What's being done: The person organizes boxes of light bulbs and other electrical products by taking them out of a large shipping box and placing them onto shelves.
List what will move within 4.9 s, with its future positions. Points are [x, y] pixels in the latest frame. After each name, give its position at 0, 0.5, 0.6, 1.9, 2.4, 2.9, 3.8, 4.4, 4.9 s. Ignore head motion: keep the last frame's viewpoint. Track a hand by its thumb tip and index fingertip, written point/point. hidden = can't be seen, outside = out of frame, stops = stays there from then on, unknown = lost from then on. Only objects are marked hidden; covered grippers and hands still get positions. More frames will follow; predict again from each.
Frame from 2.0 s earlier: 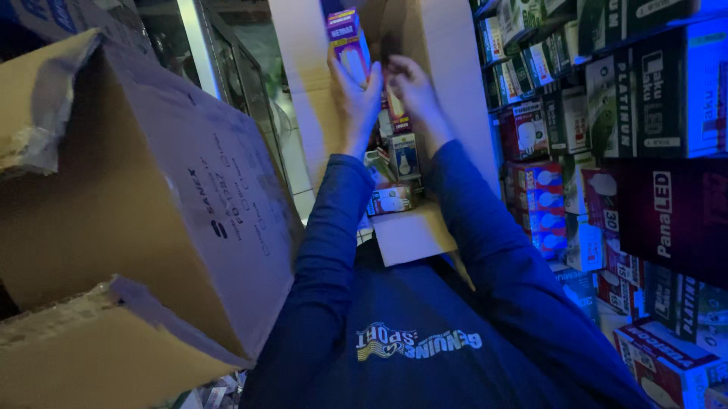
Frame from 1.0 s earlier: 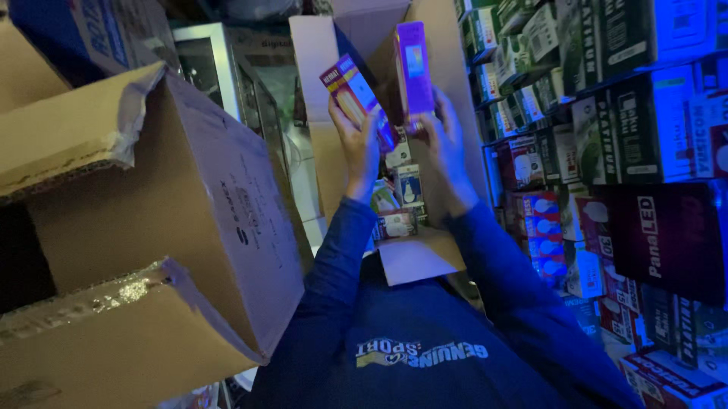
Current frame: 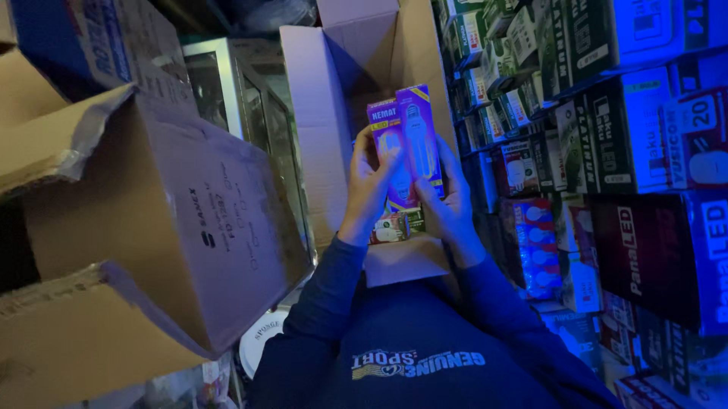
purple and yellow LED bulb box: [388, 150] [384, 179] [384, 194] outside outside outside outside outside outside
purple and yellow LED bulb box: [420, 142] [420, 170] [420, 186] outside outside outside outside outside outside
left hand: [399, 149]/[386, 125] [399, 186]/[381, 156] [395, 203]/[375, 164] outside outside outside outside outside outside
right hand: [417, 181]/[436, 139] [401, 233]/[433, 179] [399, 250]/[433, 197] outside outside outside outside outside outside

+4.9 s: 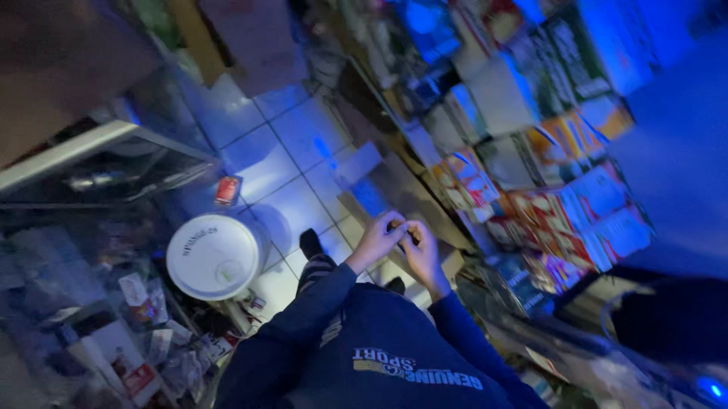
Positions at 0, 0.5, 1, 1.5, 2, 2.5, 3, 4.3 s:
left hand: [405, 228]/[402, 223] [268, 124]/[267, 122] outside outside outside outside outside outside
right hand: [400, 234]/[400, 228] [281, 140]/[280, 135] outside outside outside outside outside outside

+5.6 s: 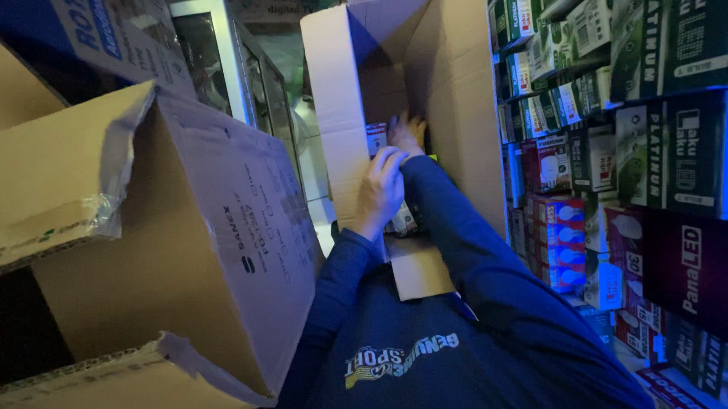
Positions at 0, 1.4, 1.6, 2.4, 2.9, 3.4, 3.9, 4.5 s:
red and white Yusicon bulb box: [406, 133] [399, 129] [374, 133] [399, 118] [397, 122] [392, 188] [448, 336] outside
red and white Yusicon bulb box: [377, 139] hidden hidden hidden hidden [465, 154] [521, 325] outside
left hand: [396, 171]/[404, 154] [404, 162]/[361, 129] [395, 158]/[340, 132] [410, 160]/[357, 130] [412, 155]/[356, 127] [392, 195]/[358, 156] [418, 291]/[406, 235] outside/[424, 348]
right hand: [394, 129]/[396, 120] [422, 90]/[417, 73] [414, 76]/[405, 69] [365, 133]/[366, 119] [370, 125]/[373, 106] [470, 129]/[479, 87] [562, 290]/[562, 240] outside/[567, 402]

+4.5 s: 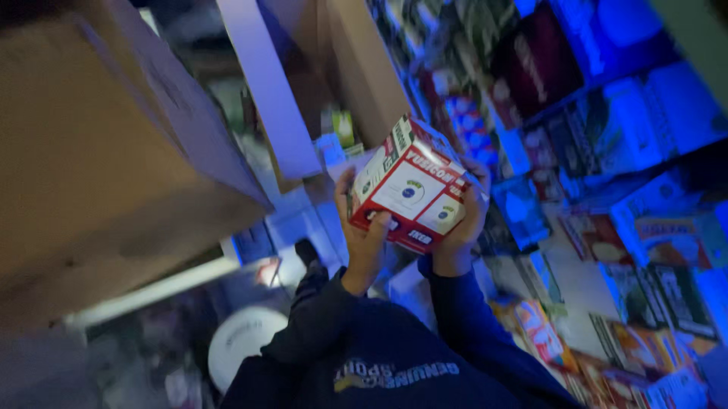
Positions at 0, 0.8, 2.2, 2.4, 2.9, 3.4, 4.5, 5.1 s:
red and white Yusicon bulb box: [398, 182] [416, 263] outside outside outside outside outside outside
red and white Yusicon bulb box: [444, 207] [439, 316] outside outside outside outside outside outside
left hand: [387, 217]/[352, 174] [386, 282]/[369, 246] outside outside outside outside outside outside
right hand: [477, 190]/[468, 161] [449, 320]/[467, 295] outside outside outside outside outside outside

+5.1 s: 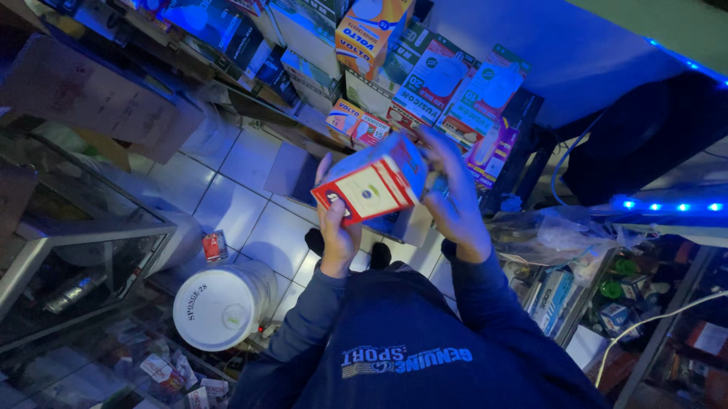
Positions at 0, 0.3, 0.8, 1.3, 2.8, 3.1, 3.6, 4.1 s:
red and white Yusicon bulb box: [371, 182] [369, 185] [416, 89] [431, 69] hidden hidden hidden hidden
left hand: [336, 202]/[327, 159] [337, 172]/[320, 143] [417, 170]/[374, 114] [424, 119]/[393, 75] [68, 169]/[66, 160] outside outside outside
right hand: [419, 192]/[431, 137] [413, 205]/[413, 154] [425, 146]/[399, 126] [426, 128]/[395, 110] [121, 169]/[111, 164] [37, 125]/[16, 118] outside [78, 76]/[87, 75]

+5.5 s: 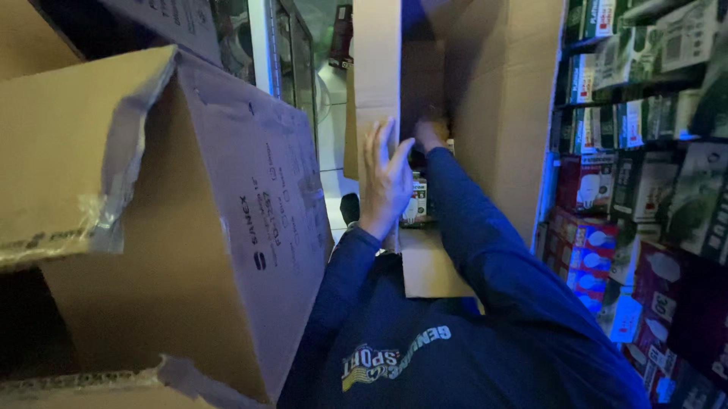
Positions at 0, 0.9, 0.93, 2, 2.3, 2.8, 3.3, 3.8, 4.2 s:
green and white bulb box: hidden [433, 102] [437, 104] [428, 132] [426, 134] [425, 135] stops
left hand: [403, 160]/[410, 140] [421, 155]/[404, 119] [428, 159]/[401, 118] [427, 176]/[423, 133] [429, 179]/[423, 135] [426, 175]/[422, 134] [426, 177]/[421, 133] [424, 177]/[419, 136] [425, 180]/[419, 138]
right hand: [413, 115]/[423, 104] [430, 97]/[424, 59] [432, 98]/[427, 61] [419, 129]/[411, 122] [423, 137]/[414, 131] [419, 130]/[408, 121] [422, 130]/[409, 120] [419, 141]/[404, 129] [423, 145]/[408, 131]

